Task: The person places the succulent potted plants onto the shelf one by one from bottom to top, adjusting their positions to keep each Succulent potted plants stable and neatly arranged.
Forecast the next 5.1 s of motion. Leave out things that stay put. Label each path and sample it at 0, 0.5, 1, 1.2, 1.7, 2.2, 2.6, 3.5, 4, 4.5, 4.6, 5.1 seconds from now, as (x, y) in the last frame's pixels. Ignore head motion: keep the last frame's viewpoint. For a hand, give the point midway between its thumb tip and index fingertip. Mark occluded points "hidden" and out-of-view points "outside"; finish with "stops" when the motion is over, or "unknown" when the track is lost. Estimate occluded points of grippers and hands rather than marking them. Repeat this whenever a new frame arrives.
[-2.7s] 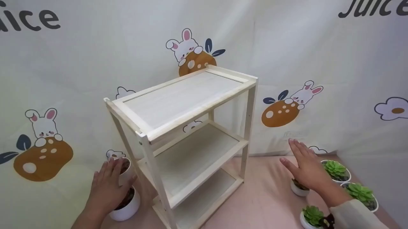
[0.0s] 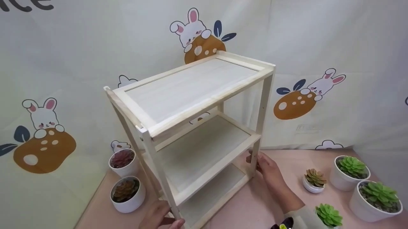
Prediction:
three-tier wooden shelf: (196, 144) (201, 143) (210, 141) (215, 140) (228, 134) (240, 130) (246, 128) (249, 125) stops
left hand: (183, 210) (181, 211) (180, 203) (180, 197) (183, 187) (188, 176) (191, 168) (193, 161) (195, 164) stops
right hand: (251, 154) (255, 156) (264, 157) (267, 160) (279, 165) (288, 169) (292, 171) (294, 170) stops

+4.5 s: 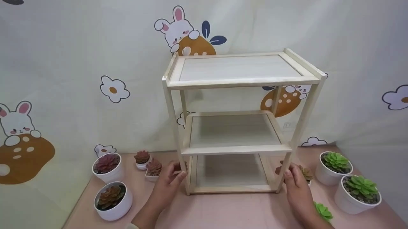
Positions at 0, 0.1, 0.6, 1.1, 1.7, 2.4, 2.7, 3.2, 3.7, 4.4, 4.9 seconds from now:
right hand: (282, 167) (282, 166) (282, 166) (285, 165) (303, 173) (319, 189) (317, 202) (316, 215) stops

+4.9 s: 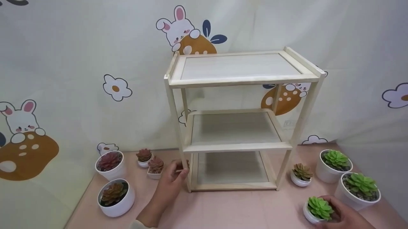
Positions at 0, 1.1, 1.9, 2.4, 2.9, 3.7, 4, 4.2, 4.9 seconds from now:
green succulent in small white pot: (318, 211) (306, 195) (288, 187) (275, 184) (262, 181) (237, 183) (227, 184) (222, 184) (211, 185)
right hand: (315, 213) (305, 197) (286, 190) (273, 187) (260, 184) (235, 187) (226, 188) (221, 189) (210, 190)

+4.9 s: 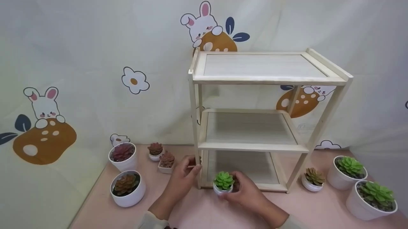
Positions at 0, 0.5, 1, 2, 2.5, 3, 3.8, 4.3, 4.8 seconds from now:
green succulent in small white pot: (223, 183) (219, 183) (217, 181) (215, 175) (215, 171) stops
right hand: (220, 188) (215, 187) (214, 185) (214, 180) (216, 180) (218, 179) (220, 179) (227, 177) (241, 178)

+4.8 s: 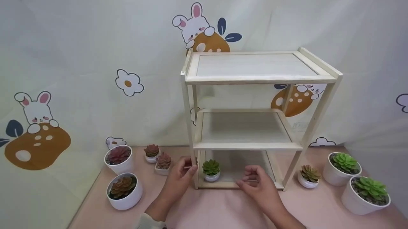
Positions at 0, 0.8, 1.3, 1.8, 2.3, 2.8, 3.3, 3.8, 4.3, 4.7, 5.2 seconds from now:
right hand: (238, 177) (278, 173) (303, 166) (312, 165) (315, 168) (311, 173) (306, 177) stops

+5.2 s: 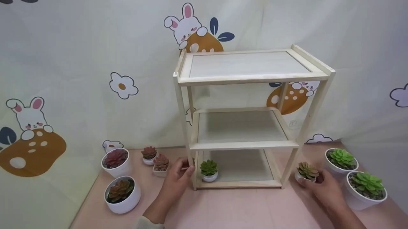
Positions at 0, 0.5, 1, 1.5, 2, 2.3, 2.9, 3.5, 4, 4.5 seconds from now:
orange-brown succulent in small white pot: (306, 174) (308, 175) (306, 178) (302, 179) (296, 180) (290, 181) (278, 180) (261, 177) (249, 178) (242, 178)
right hand: (302, 176) (303, 179) (302, 181) (298, 183) (291, 183) (286, 184) (274, 182) (257, 182) (245, 182) (239, 182)

